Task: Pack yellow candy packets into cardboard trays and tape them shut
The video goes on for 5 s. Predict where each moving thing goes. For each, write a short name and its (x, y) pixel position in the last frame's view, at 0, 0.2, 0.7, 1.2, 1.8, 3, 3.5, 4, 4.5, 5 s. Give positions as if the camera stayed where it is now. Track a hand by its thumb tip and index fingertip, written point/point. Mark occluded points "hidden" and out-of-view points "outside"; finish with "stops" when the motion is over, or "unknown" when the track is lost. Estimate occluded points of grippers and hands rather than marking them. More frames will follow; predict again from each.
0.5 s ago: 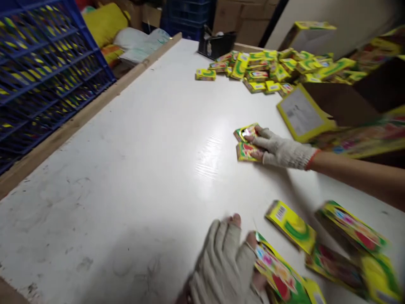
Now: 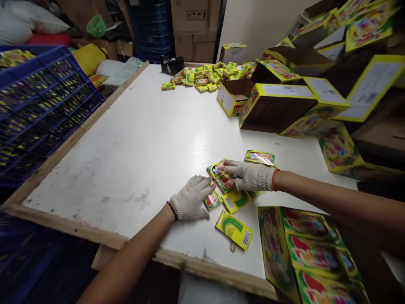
yellow candy packet: (212, 200) (199, 195) (338, 300) (304, 279) (304, 279) hidden hidden hidden hidden hidden
yellow candy packet: (234, 230) (234, 230) (234, 230) (238, 234) (287, 233) hidden hidden hidden hidden hidden
yellow candy packet: (248, 191) (262, 195) outside (360, 274) hidden hidden hidden hidden hidden hidden
yellow candy packet: (235, 199) (235, 199) (235, 199) (235, 199) hidden hidden outside (348, 241) hidden hidden
yellow candy packet: hidden hidden (259, 185) (259, 185) (259, 185) (259, 185) (259, 185) (259, 185) (264, 182) (310, 199)
left hand: (212, 216)/(215, 188) (203, 207)/(200, 189) outside (223, 236)/(234, 217) (301, 271)/(274, 240) unknown
right hand: (229, 182)/(219, 169) (256, 188)/(243, 176) outside (390, 303)/outside (369, 299)/(336, 272) (348, 253)/(323, 235) outside (376, 246)/(345, 228) (355, 237)/(335, 228) (373, 236)/(343, 214)

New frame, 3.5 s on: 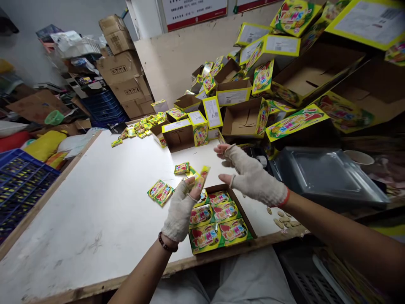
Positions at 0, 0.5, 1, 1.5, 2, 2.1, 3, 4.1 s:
yellow candy packet: (200, 181) (221, 198) hidden hidden hidden hidden hidden hidden
yellow candy packet: (182, 187) (182, 187) (184, 184) (190, 183) (230, 230) (231, 231) hidden hidden
yellow candy packet: (165, 195) (165, 195) (165, 195) (165, 195) (162, 194) (166, 194) (210, 202) hidden
yellow candy packet: (156, 189) (156, 189) (156, 189) (156, 189) (156, 189) (156, 189) (156, 189) (215, 173)
left hand: (202, 187)/(198, 179) (207, 210)/(198, 193) (179, 192)/(179, 185) (184, 192)/(182, 172) (178, 200)/(171, 186) (167, 199)/(161, 189) (201, 205)/(197, 188) (224, 195)/(227, 186)
right hand: (218, 179)/(209, 155) (224, 193)/(217, 191) (221, 193)/(219, 193) (217, 188)/(209, 183) (236, 216)/(236, 221) (230, 220)/(231, 223) (210, 191)/(211, 198) (214, 179)/(212, 165)

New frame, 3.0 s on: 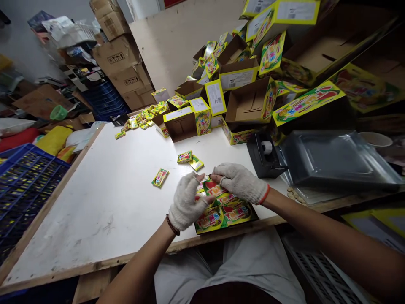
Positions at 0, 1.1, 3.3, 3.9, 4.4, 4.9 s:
yellow candy packet: (160, 177) (218, 159) hidden hidden hidden hidden
yellow candy packet: (185, 157) (185, 157) (232, 212) hidden hidden hidden
yellow candy packet: (196, 164) (196, 164) (198, 163) (196, 159) (226, 184) (218, 181)
left hand: (204, 190)/(200, 173) (227, 179)/(229, 170) (193, 166)/(195, 161) (198, 159)/(196, 157) (219, 165)/(227, 184) (211, 192)/(206, 179)
right hand: (213, 176)/(214, 182) (217, 164)/(215, 151) (231, 215)/(230, 212) (224, 203)/(221, 197) (225, 168)/(223, 162) (225, 188)/(225, 193)

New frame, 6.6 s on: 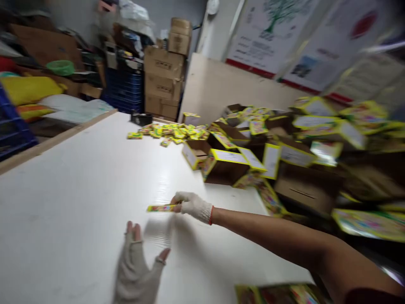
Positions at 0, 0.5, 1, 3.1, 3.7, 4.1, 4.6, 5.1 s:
cardboard candy tray: (278, 296) (278, 296) outside (243, 292) outside outside outside outside
yellow candy packet: (162, 208) outside hidden hidden hidden hidden hidden hidden
right hand: (172, 211)/(173, 208) outside unknown

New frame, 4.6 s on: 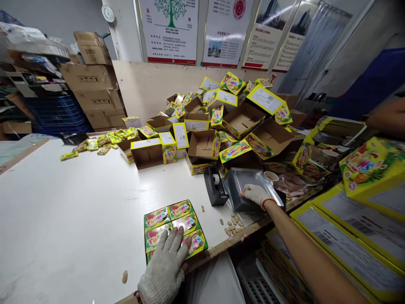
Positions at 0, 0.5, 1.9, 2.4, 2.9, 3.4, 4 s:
clear plastic lid: (250, 187) (255, 175) (178, 230) stops
left hand: (175, 266)/(190, 240) (176, 254)/(182, 228) (161, 221)/(164, 210) (189, 213)/(189, 200) (183, 212)/(182, 199) (185, 209)/(190, 203) (190, 215)/(193, 204)
right hand: (242, 192)/(246, 195) (251, 185)/(250, 186) (185, 204)/(184, 204) (206, 235)/(201, 231) (197, 220)/(192, 211) (199, 224)/(193, 226) (202, 232)/(195, 233)

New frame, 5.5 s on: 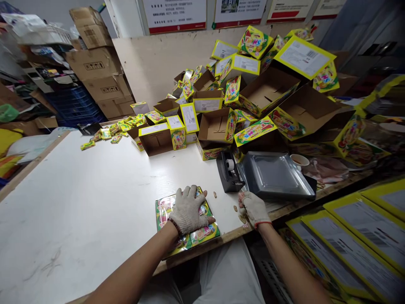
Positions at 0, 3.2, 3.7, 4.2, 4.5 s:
cardboard candy tray: (186, 221) (182, 201) (183, 200) (181, 201) (178, 202)
clear plastic lid: (186, 220) (182, 198) (182, 197) (181, 199) (178, 201)
strip of clear tape: hidden (239, 178) (239, 187) (209, 208) (183, 227)
left hand: (215, 220)/(206, 192) (172, 228)/(182, 226) (173, 229)/(181, 227) (174, 230)/(180, 229) (171, 231)/(177, 225)
right hand: (236, 192)/(241, 199) (243, 176)/(245, 184) (239, 185)/(240, 192) unknown

